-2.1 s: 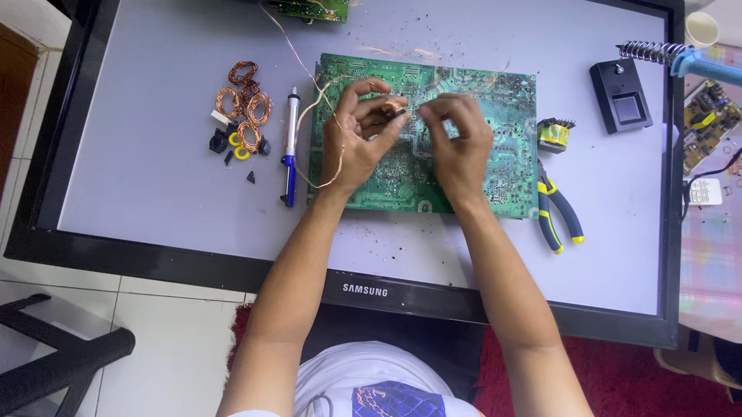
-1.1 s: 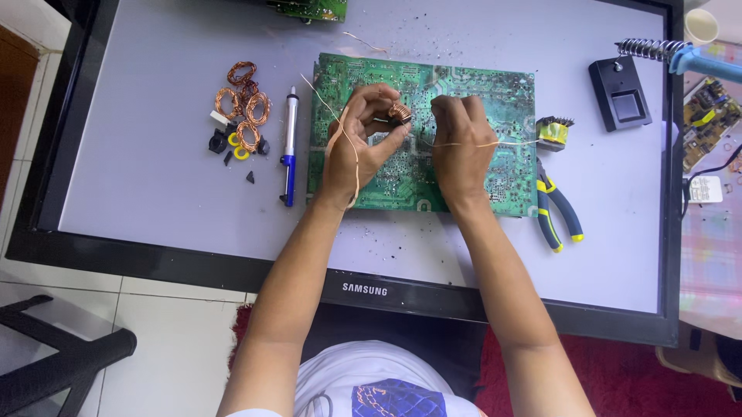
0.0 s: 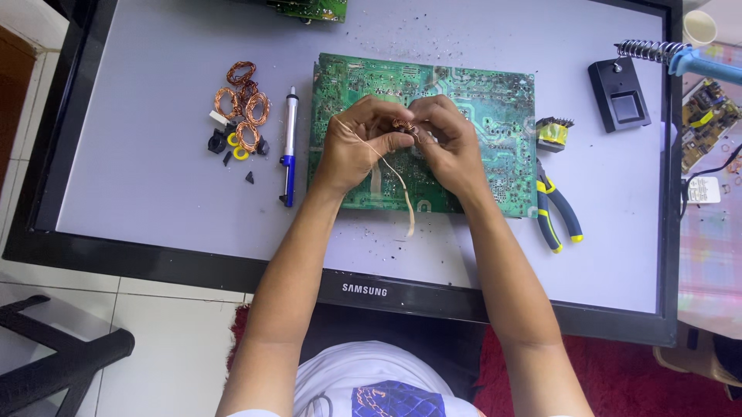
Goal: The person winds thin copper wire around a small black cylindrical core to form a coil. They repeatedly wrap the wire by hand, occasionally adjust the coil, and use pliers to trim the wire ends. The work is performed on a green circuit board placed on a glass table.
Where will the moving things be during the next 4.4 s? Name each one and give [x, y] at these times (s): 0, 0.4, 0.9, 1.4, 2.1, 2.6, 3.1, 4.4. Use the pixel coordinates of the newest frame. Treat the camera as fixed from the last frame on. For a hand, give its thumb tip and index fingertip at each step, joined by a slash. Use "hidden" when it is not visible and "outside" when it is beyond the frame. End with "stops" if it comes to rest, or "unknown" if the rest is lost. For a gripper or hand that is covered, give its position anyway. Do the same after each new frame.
left hand: [416, 137]/[407, 113] [413, 134]/[402, 105] [411, 131]/[392, 105] [414, 133]/[403, 114] [403, 122]/[399, 114] [404, 125]/[409, 109] [398, 113]/[408, 101] [394, 118]/[400, 107]
right hand: [410, 125]/[405, 119] [409, 124]/[407, 118] [410, 122]/[407, 116] [409, 124]/[407, 117] [414, 118]/[412, 118] [423, 114]/[410, 118] [423, 119]/[408, 118] [439, 114]/[427, 78]

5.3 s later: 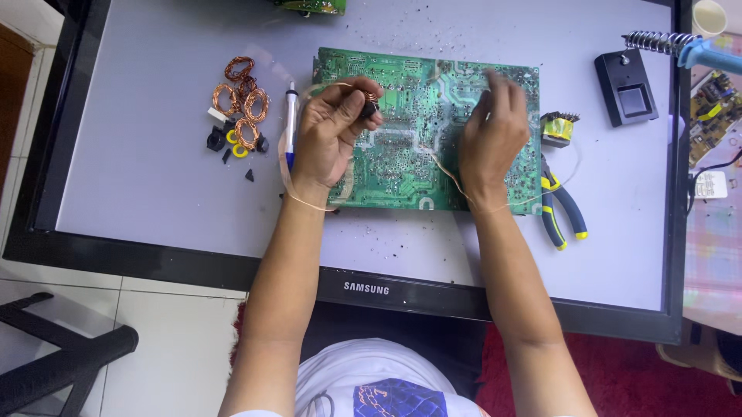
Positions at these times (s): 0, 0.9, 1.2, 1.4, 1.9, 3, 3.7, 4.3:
small black core with copper wire coil: [369, 105] [384, 106] [364, 95] [350, 89] [353, 91] [389, 108] [393, 118] [388, 116]
left hand: [361, 96]/[374, 90] [392, 107]/[392, 90] [373, 96]/[367, 71] [359, 88]/[353, 72] [371, 95]/[360, 66] [402, 114]/[398, 82] [404, 121]/[405, 87] [399, 123]/[399, 101]
right hand: [492, 97]/[487, 71] [406, 119]/[413, 80] [402, 118]/[453, 60] [420, 106]/[397, 117] [486, 80]/[453, 90] [422, 109]/[463, 57] [428, 108]/[435, 107] [399, 121]/[395, 122]

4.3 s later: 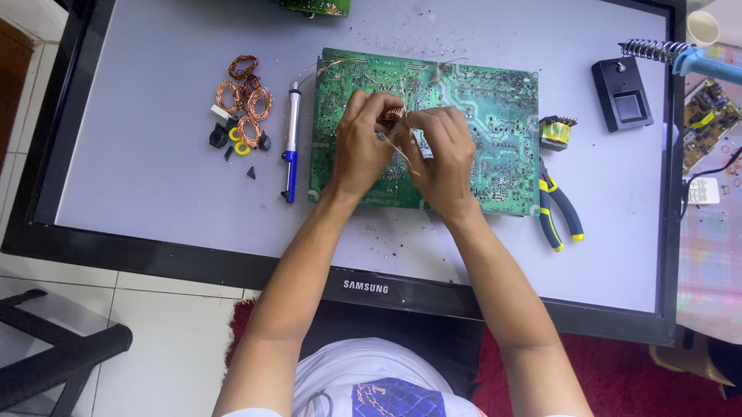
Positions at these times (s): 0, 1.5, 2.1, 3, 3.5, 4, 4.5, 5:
small black core with copper wire coil: [392, 117] [396, 117] [396, 116] [396, 109] [409, 116] [404, 113] [396, 108] [394, 106]
left hand: [402, 124]/[402, 102] [400, 126]/[404, 89] [400, 121]/[403, 85] [409, 116]/[401, 82] [423, 126]/[419, 96] [417, 121]/[413, 93] [412, 116]/[405, 89] [408, 113]/[403, 87]
right hand: [403, 122]/[399, 122] [404, 122]/[409, 119] [405, 123]/[394, 132] [416, 111]/[417, 99] [444, 102]/[441, 105] [450, 89]/[448, 109] [459, 85]/[458, 108] [450, 90]/[448, 106]

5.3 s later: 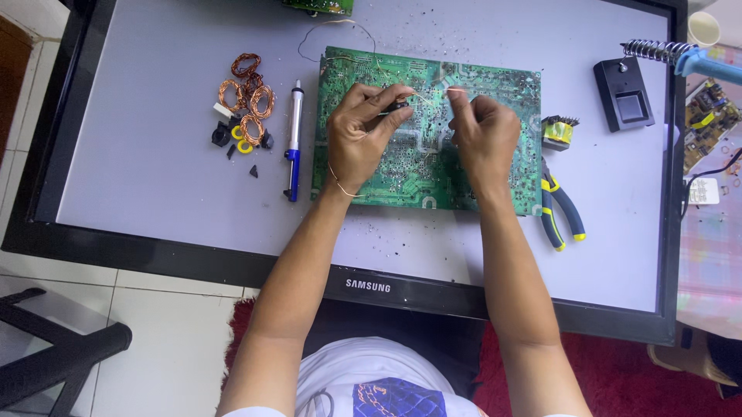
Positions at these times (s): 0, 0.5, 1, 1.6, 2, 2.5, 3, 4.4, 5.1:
small black core with copper wire coil: [398, 103] [406, 105] [391, 96] [393, 99] [393, 96] [400, 101] [403, 102] [428, 111] [432, 111]
left hand: [410, 109]/[408, 86] [414, 112]/[414, 89] [401, 104]/[400, 78] [403, 105]/[403, 88] [402, 106]/[402, 83] [411, 109]/[407, 87] [410, 109]/[409, 94] [332, 58]/[340, 54] [403, 130]/[386, 73]
right hand: [455, 86]/[457, 125] [399, 149]/[407, 119] [425, 102]/[408, 138] [487, 80]/[474, 83] [444, 88]/[423, 105] [450, 89]/[460, 109] [413, 112]/[418, 106] [437, 108]/[448, 112] [443, 108]/[452, 116]

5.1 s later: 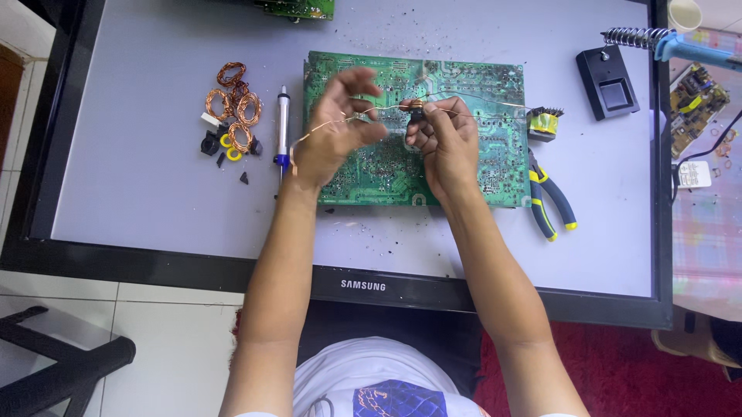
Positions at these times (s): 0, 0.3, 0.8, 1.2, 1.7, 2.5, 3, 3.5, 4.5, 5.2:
small black core with copper wire coil: [415, 110] [425, 108] [398, 121] [369, 109] [394, 124] [388, 120] [386, 121] [385, 128] [383, 122] [391, 121]
left hand: [385, 130]/[366, 75] [372, 111]/[316, 91] [412, 134]/[406, 106] [386, 120]/[376, 90] [410, 138]/[401, 110] [401, 132]/[399, 110] [396, 132]/[394, 102] [391, 138]/[400, 106] [386, 129]/[392, 104] [403, 133]/[396, 104]
right hand: [426, 106]/[435, 114] [437, 103]/[446, 111] [412, 115]/[416, 116] [489, 88]/[488, 93] [429, 99]/[429, 101] [457, 95]/[487, 71] [423, 109]/[423, 106] [396, 125]/[393, 121] [380, 130]/[380, 133] [400, 113]/[402, 109]

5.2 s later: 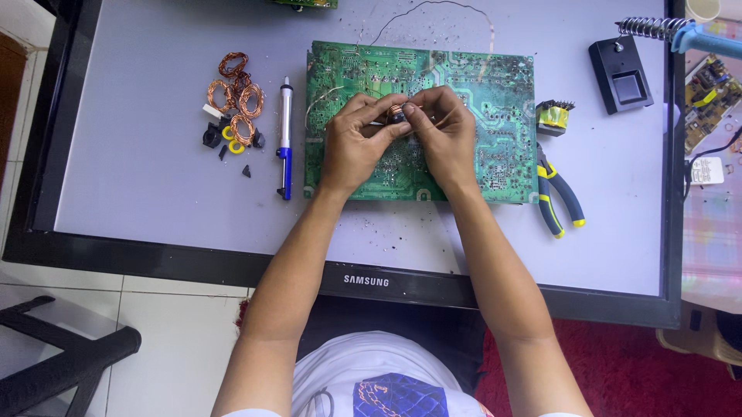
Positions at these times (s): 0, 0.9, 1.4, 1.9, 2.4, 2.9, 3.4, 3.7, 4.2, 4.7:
small black core with copper wire coil: [397, 114] [393, 111] [394, 115] [393, 112] [392, 112] [380, 106] [390, 110] stops
left hand: [409, 126]/[403, 96] [407, 124]/[399, 97] [413, 126]/[407, 97] [407, 124]/[401, 98] [407, 125]/[403, 98] [396, 116]/[390, 94] [402, 121]/[398, 96] stops
right hand: [407, 105]/[409, 101] [461, 82]/[457, 82] [415, 97]/[414, 104] [448, 83]/[426, 89] [454, 77]/[437, 85] [471, 76]/[488, 61] [404, 105]/[407, 112] [512, 78]/[514, 85] [413, 103]/[401, 81] [477, 87]/[472, 75]

